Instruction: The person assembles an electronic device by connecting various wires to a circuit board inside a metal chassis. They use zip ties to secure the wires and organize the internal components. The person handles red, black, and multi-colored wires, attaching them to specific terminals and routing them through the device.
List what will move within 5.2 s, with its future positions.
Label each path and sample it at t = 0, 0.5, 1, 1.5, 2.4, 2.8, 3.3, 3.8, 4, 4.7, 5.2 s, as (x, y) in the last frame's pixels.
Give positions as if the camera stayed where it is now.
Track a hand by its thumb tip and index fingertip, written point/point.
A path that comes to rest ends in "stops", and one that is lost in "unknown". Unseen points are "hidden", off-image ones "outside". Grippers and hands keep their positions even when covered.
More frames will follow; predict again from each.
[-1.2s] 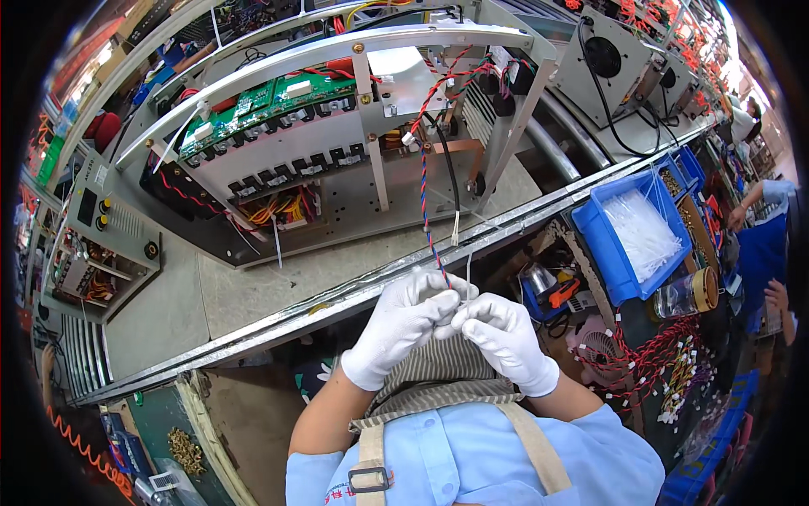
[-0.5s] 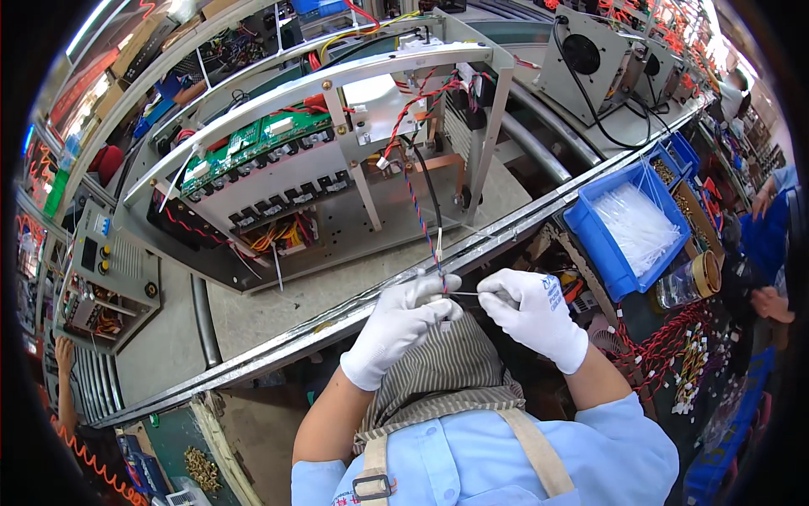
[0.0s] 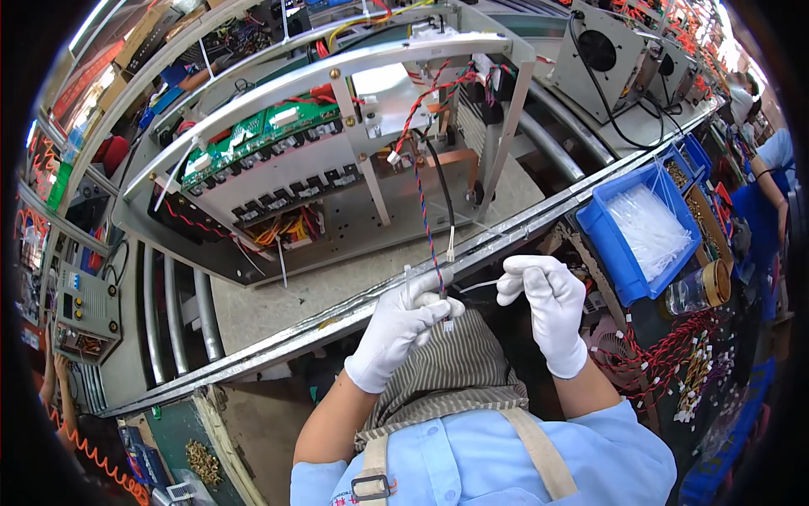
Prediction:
red and blue twisted wire: (426, 224) (421, 233) (394, 217) (386, 221) (369, 239) (371, 239) (377, 235) (380, 237) (383, 238) (384, 236) (392, 233)
white zip tie: (471, 287) (461, 307) (361, 302) (352, 306) (387, 313) (387, 309) (382, 309) (382, 310) (383, 310) (390, 306) (391, 305)
left hand: (448, 304)/(448, 273) (428, 317)/(417, 284) (385, 326)/(338, 260) (377, 322)/(334, 267) (356, 332)/(354, 336) (359, 336)/(349, 334) (371, 333)/(360, 331) (375, 328)/(360, 330) (378, 327)/(362, 329) (382, 322)/(374, 327) (393, 321)/(381, 323)
right hand: (527, 269)/(507, 264) (479, 274)/(462, 282) (391, 270)/(372, 290) (393, 253)/(376, 253) (444, 307)/(435, 312) (440, 300)/(427, 301) (422, 302)/(409, 297) (418, 306)/(411, 297) (413, 307)/(406, 301) (421, 299)/(412, 300) (421, 299)/(410, 299)

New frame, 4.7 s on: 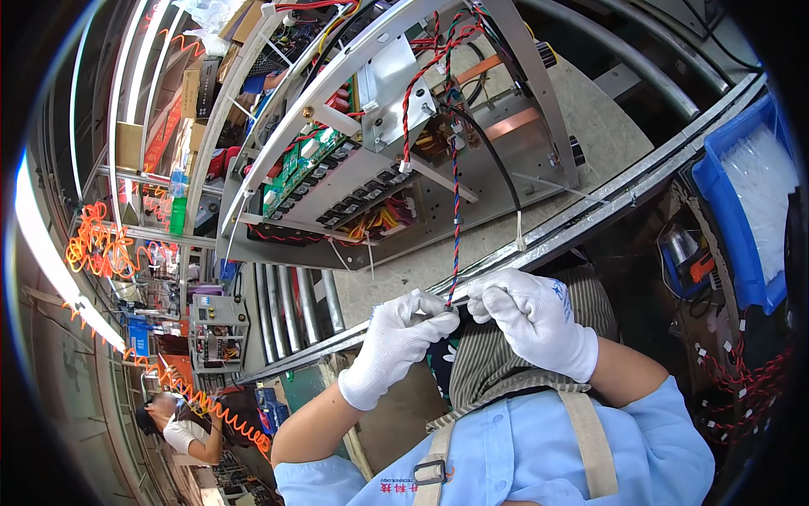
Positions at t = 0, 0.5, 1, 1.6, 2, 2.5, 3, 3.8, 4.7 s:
red and blue twisted wire: (456, 225) (458, 225) (452, 224) (450, 219) (457, 217) (457, 208) (446, 215) (440, 221) (454, 233)
white zip tie: (458, 302) (457, 302) (451, 304) (448, 303) (466, 310) (479, 368) hidden hidden (442, 341)
left hand: (454, 316)/(448, 320) (464, 316)/(453, 317) (469, 314)/(457, 316) (467, 302)/(467, 303) (478, 303)/(475, 297) (492, 325)/(492, 323) (499, 295)/(504, 270) (492, 294)/(487, 263) (405, 326)/(408, 307)
right hand: (482, 300)/(477, 298) (480, 301)/(474, 298) (475, 297)/(465, 282) (477, 285)/(466, 272) (484, 290)/(477, 272) (498, 271)/(495, 248) (506, 277)/(496, 247) (507, 293)/(494, 272) (544, 279)/(543, 246)

